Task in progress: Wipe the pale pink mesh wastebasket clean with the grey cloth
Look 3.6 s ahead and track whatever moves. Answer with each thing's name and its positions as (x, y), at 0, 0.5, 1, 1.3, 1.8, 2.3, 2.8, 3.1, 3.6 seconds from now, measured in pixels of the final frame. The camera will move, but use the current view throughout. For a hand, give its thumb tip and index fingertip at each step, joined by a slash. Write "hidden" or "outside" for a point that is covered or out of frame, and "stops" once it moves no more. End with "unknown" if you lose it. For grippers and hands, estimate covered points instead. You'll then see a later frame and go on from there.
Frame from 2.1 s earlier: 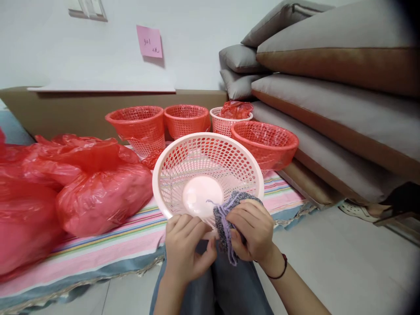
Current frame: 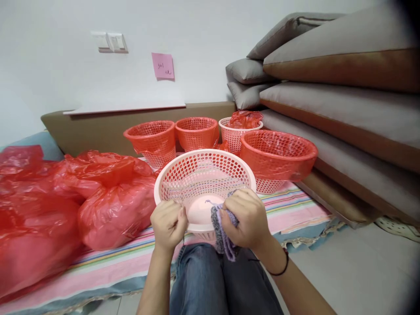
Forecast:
pale pink mesh wastebasket: (205, 194) (205, 192) (206, 201) (208, 194) (209, 196) (210, 193) (211, 200) (219, 215) (223, 214)
grey cloth with purple trim: (225, 227) (244, 195) (225, 234) (229, 217) (248, 199) (240, 218) (257, 183) (244, 161) (212, 155)
left hand: (183, 208)/(183, 227) (176, 181)/(166, 199) (173, 178)/(181, 158) (177, 170)/(186, 153) (177, 178)/(183, 156) (178, 174)/(182, 155) (178, 177)/(183, 156) (187, 181)/(189, 156) (189, 179)/(192, 153)
right hand: (223, 208)/(227, 219) (236, 179)/(241, 189) (224, 214)/(230, 227) (218, 219)/(224, 211) (260, 219)/(242, 200) (248, 244)/(228, 218) (272, 197)/(248, 180) (260, 169)/(239, 161) (226, 158)/(203, 155)

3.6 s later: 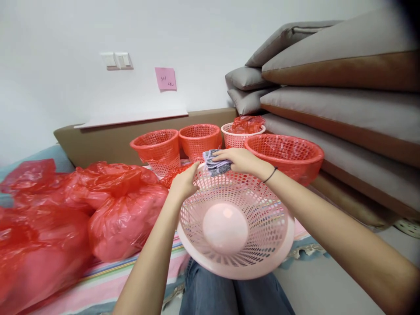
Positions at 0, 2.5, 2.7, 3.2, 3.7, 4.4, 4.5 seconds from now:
pale pink mesh wastebasket: (233, 222) (235, 213) stops
grey cloth with purple trim: (218, 162) (306, 285) (277, 300) (251, 309) (254, 300) outside (260, 309)
left hand: (196, 187)/(198, 161) (180, 233)/(165, 225) (231, 263)/(217, 232) (225, 270)/(219, 268) (220, 279)/(218, 277) (232, 260)/(231, 264) (230, 257)/(229, 263)
right hand: (231, 164)/(209, 162) (321, 280)/(301, 253) (290, 301)/(273, 253) (276, 298)/(258, 276) (280, 282)/(265, 270) (272, 295)/(261, 277) (277, 288)/(273, 272)

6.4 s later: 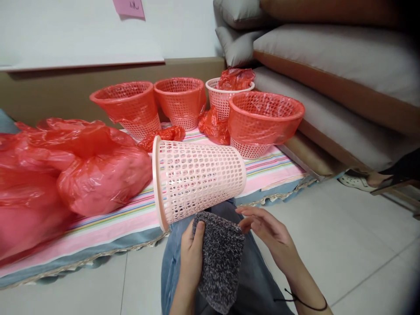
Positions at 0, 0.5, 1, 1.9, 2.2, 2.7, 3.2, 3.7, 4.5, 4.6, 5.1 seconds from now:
grey cloth with purple trim: (219, 258) (215, 256) (214, 264) (214, 277) (214, 242) (223, 236) (220, 246) (219, 237) (235, 239) (240, 240) (236, 239)
left hand: (203, 218)/(210, 220) (195, 217)/(203, 215) (203, 219)/(211, 222) (210, 242)/(209, 232) (208, 242)/(206, 235) (201, 241)/(201, 234) (203, 238)/(210, 228) (220, 244)/(211, 221) (231, 225)/(224, 214) (235, 224)/(229, 216) (230, 226)/(220, 212)
right hand: (250, 222)/(242, 215) (234, 239)/(233, 231) (233, 237)/(238, 242) (235, 249)/(238, 252) (235, 246)/(234, 222) (235, 238)/(230, 238) outside (210, 272)/(221, 222) (253, 261)/(237, 256) (257, 256)/(241, 252) (257, 248)/(238, 234)

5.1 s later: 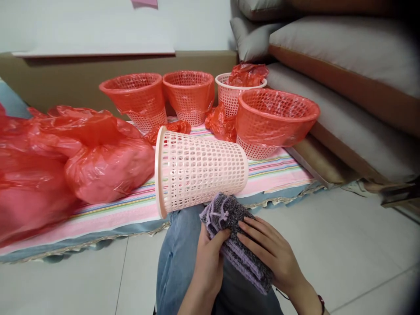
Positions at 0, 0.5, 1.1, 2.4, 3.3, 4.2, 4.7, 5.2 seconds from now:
pale pink mesh wastebasket: (200, 170) (200, 170) (200, 170) (200, 170) (200, 170) (200, 170) (200, 170) (209, 185)
grey cloth with purple trim: (235, 240) (239, 254) (234, 271) (243, 272) (249, 267) (254, 253) (279, 225) (292, 200)
left hand: (230, 227)/(221, 211) (229, 250)/(230, 230) (232, 248)/(233, 256) (209, 252)/(215, 249) (186, 241)/(186, 249) (181, 241)/(192, 234) (156, 218)/(156, 214) (186, 231)/(188, 231)
right hand: (256, 251)/(238, 236) (245, 257)/(235, 241) (250, 258)/(243, 266) (252, 275)/(237, 256) (260, 266)/(242, 246) (274, 260)/(257, 244) (281, 231)/(280, 215) (285, 207)/(306, 185)

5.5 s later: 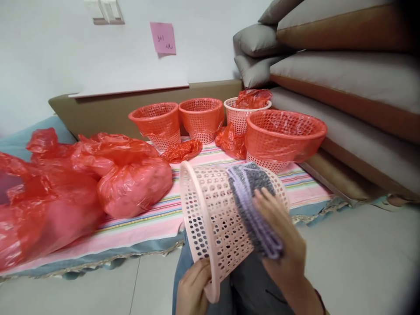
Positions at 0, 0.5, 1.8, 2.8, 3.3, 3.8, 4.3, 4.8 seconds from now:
pale pink mesh wastebasket: (227, 219) (229, 212) (231, 202) (230, 201) (228, 192) (225, 191) (222, 195) (219, 193)
grey cloth with purple trim: (255, 207) (246, 219) (231, 226) (221, 214) (217, 213) (211, 214) (253, 195) (246, 191)
left hand: (212, 274)/(222, 264) (210, 255)/(203, 222) (209, 243)/(211, 222) (201, 247)/(211, 228) (193, 207)/(202, 196) (189, 219)/(195, 209) (188, 229)/(194, 219) (185, 221)/(190, 212)
right hand: (263, 232)/(260, 203) (246, 253)/(236, 225) (231, 255)/(224, 216) (219, 248)/(209, 208) (221, 243)/(205, 215) (216, 235)/(203, 211) (247, 215)/(248, 189) (246, 212)/(242, 190)

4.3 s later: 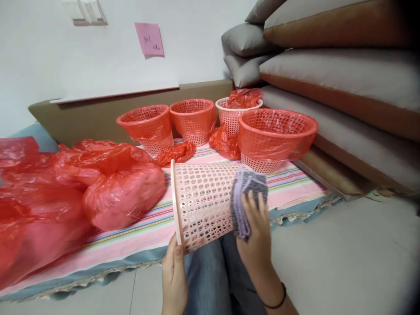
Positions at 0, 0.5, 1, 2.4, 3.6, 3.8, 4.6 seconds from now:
pale pink mesh wastebasket: (215, 201) (212, 199) (221, 204) (232, 203) (234, 208) (227, 209) (230, 204)
grey cloth with purple trim: (248, 199) (240, 196) (263, 201) (216, 218) (207, 218) (254, 199) (236, 194)
left hand: (180, 241)/(188, 228) (177, 233)/(184, 221) (179, 242)/(188, 227) (189, 229)/(190, 217) (182, 235)/(186, 218) (182, 233)/(185, 218) (236, 248)/(182, 209)
right hand: (242, 221)/(242, 194) (241, 218)/(236, 195) (260, 222)/(260, 198) (218, 249)/(201, 218) (212, 243)/(196, 216) (255, 219)/(250, 195) (225, 222)/(222, 189)

